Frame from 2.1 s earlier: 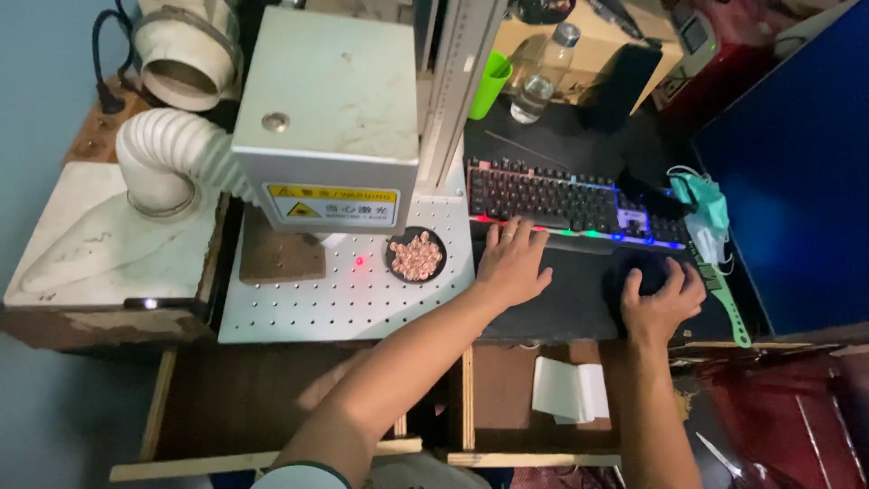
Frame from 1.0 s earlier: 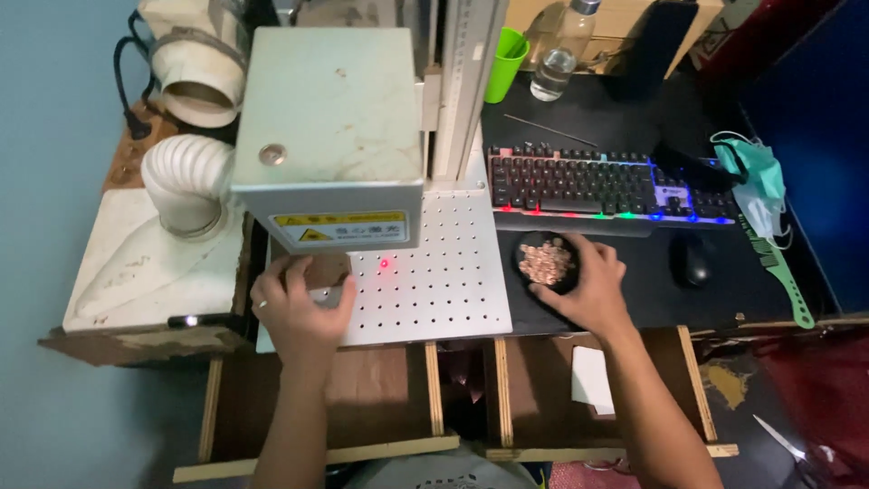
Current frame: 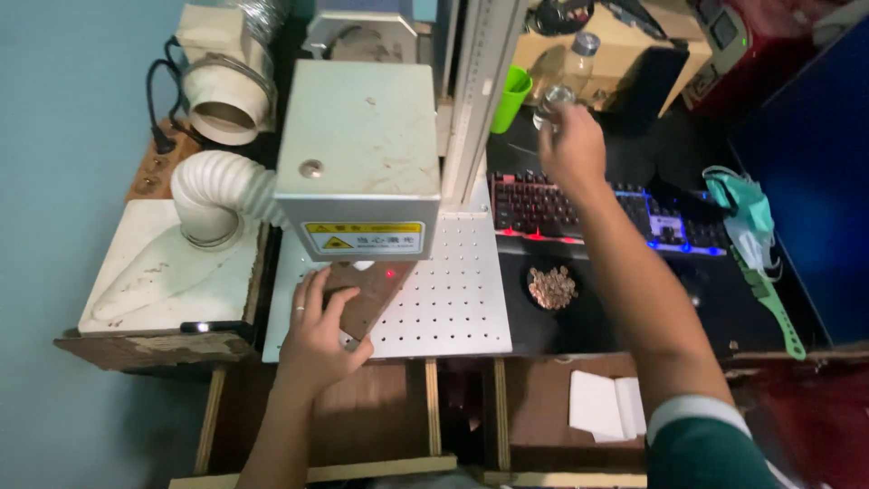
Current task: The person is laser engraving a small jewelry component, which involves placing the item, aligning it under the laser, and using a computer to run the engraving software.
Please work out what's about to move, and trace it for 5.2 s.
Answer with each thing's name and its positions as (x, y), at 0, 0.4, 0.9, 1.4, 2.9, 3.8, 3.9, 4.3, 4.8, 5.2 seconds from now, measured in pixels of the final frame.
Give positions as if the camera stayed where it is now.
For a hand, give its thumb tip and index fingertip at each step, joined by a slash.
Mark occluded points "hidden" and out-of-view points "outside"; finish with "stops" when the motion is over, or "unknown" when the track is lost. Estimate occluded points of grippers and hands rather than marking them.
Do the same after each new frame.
flat brown rectangular block: (367, 292) (367, 288) (369, 293) (367, 289) (354, 292) (354, 292) (354, 292) (354, 292) (367, 291) (391, 294)
black card with one white icon: hidden hidden hidden hidden (444, 340) (438, 326) (430, 324) (403, 313) (419, 317) (408, 297)
black card with two white icons: hidden hidden hidden (538, 23) (528, 305) (530, 135) (432, 117) (393, 117) stops
left hand: (365, 336)/(354, 294) (374, 327)/(344, 299) (383, 331)/(354, 299) (375, 335)/(352, 300) (412, 341)/(418, 351) (397, 327)/(407, 326) (402, 329)/(405, 318) (371, 323)/(381, 326) (392, 334)/(364, 290) (376, 348)/(364, 280)
right hand: (544, 125)/(547, 111) (505, 49)/(507, 34) (506, 38)/(504, 39) (546, 41)/(544, 29) (535, 321)/(567, 304) (578, 159)/(578, 158) (511, 140)/(473, 129) (516, 239)/(499, 208) (434, 338)/(432, 293) (426, 315)/(423, 264)

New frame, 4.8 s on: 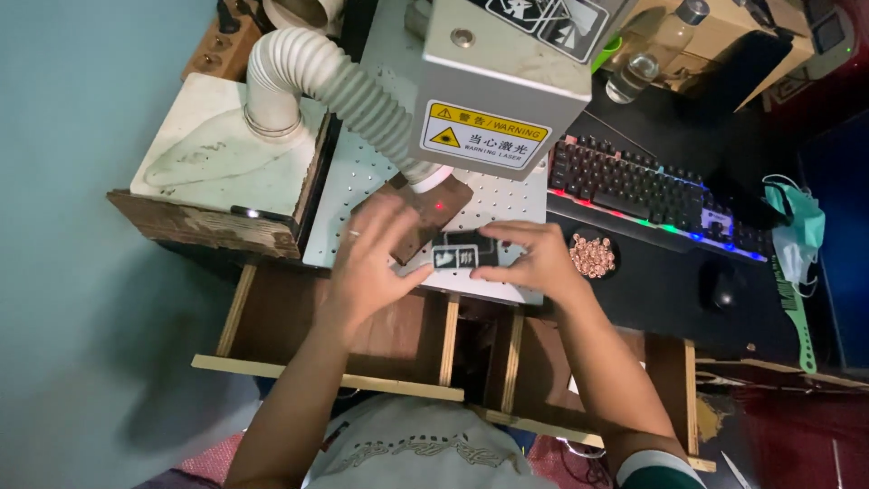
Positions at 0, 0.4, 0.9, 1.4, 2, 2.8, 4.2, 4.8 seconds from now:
flat brown rectangular block: (418, 215) (439, 224) (437, 225) (439, 221) stops
black card with one white icon: (466, 250) (457, 229) (448, 226) (441, 220) stops
white corrugated exhaust hose: (326, 71) (326, 71) (326, 71) (326, 71) (326, 71) (326, 71) (317, 54) (319, 62)
left hand: (433, 263)/(416, 212) (412, 273)/(411, 206) (417, 268)/(420, 238) (409, 254)/(412, 223) (407, 254)/(420, 214) (418, 257)/(416, 205) (341, 126)/(351, 72) (336, 111)/(348, 54)
right hand: (473, 274)/(480, 231) (469, 251)/(477, 200) (457, 253)/(463, 212) (462, 242)/(465, 210) (466, 240)/(469, 206) (576, 145)/(579, 139) (410, 168)/(415, 140) (391, 134)/(387, 146)

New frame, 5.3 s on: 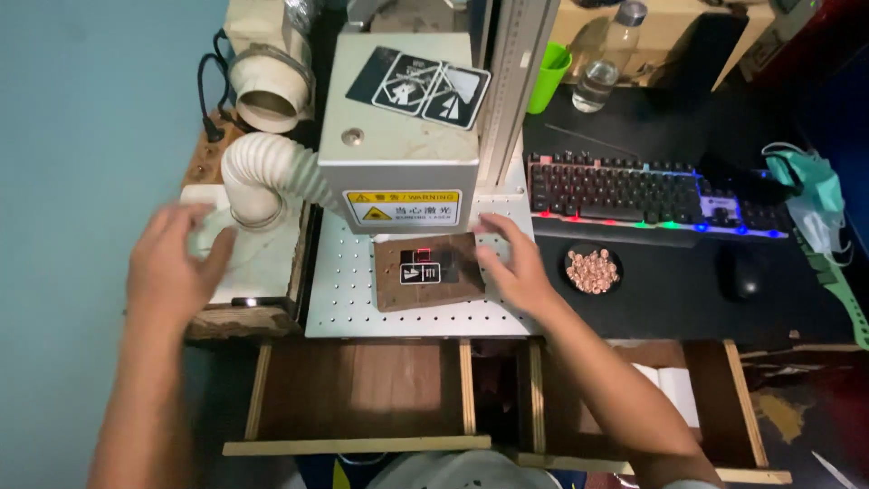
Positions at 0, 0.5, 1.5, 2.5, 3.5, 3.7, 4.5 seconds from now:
left hand: (229, 234)/(212, 214) (237, 295)/(228, 258) (240, 264)/(207, 259) (420, 304)/(402, 278) (411, 283)/(401, 254) (411, 287)/(402, 262) (422, 304)/(388, 264)
right hand: (480, 247)/(480, 216) (518, 250)/(504, 240) (506, 258)/(498, 253) (448, 300)/(443, 250) (452, 316)/(440, 280) (452, 318)/(438, 278) (455, 309)/(455, 254)

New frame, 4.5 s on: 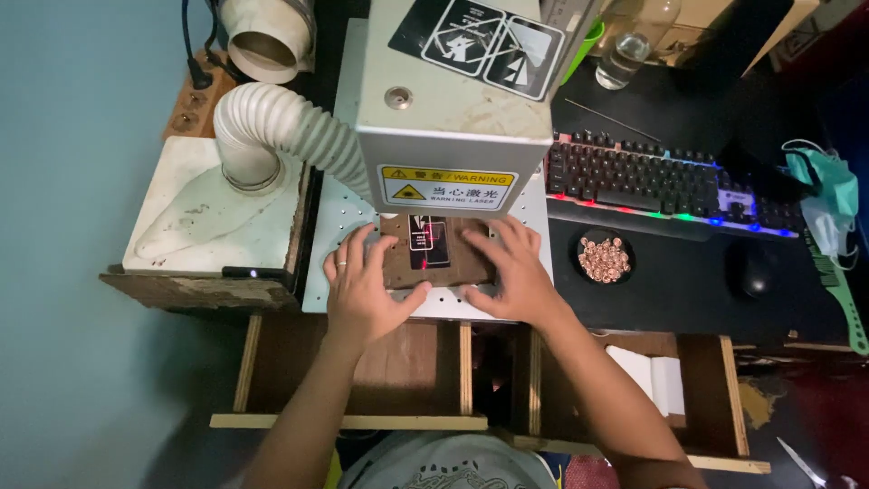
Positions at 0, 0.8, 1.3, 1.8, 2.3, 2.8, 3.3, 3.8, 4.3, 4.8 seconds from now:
left hand: (427, 286)/(393, 241) (415, 272)/(375, 225) stops
right hand: (462, 293)/(465, 235) (462, 278)/(473, 217) (456, 276)/(472, 216) stops

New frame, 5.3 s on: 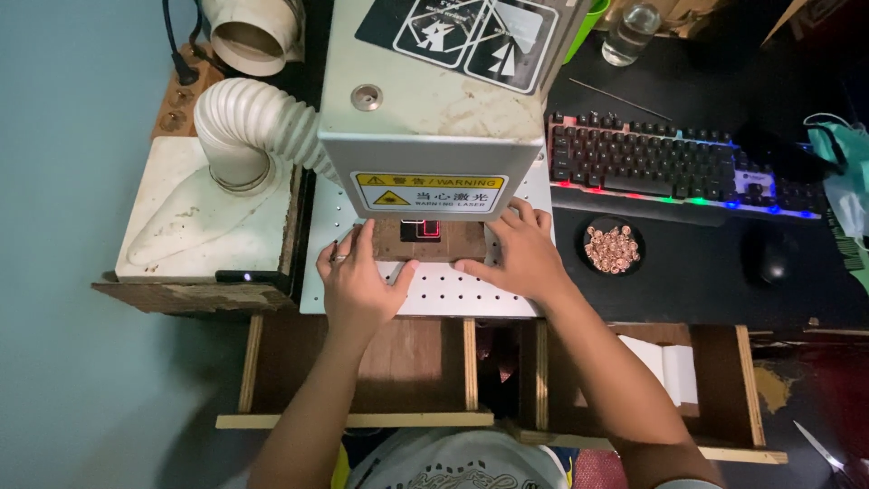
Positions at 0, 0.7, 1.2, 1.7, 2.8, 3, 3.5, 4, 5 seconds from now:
right hand: (453, 268)/(470, 212) (454, 269)/(470, 213) (453, 266)/(470, 212) (452, 266)/(471, 215) (453, 266)/(471, 215) (452, 267)/(470, 216) (453, 271)/(471, 213) (577, 153)/(573, 128) (743, 247)/(789, 236)

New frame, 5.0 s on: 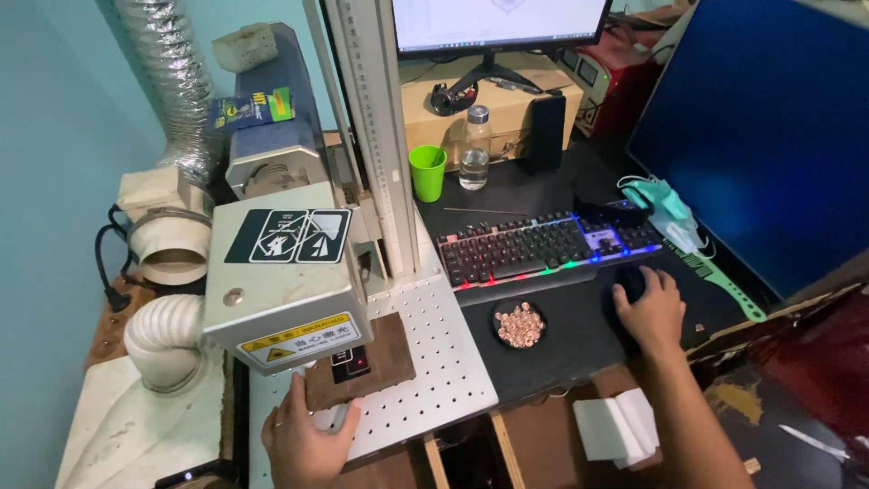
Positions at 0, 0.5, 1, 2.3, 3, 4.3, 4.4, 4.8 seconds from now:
right hand: (617, 288)/(644, 268) (618, 284)/(630, 264) (618, 284)/(630, 265) (623, 287)/(632, 269) (624, 287)/(632, 269) (569, 243)/(569, 226) (566, 241)/(564, 225) (566, 240)/(571, 223)

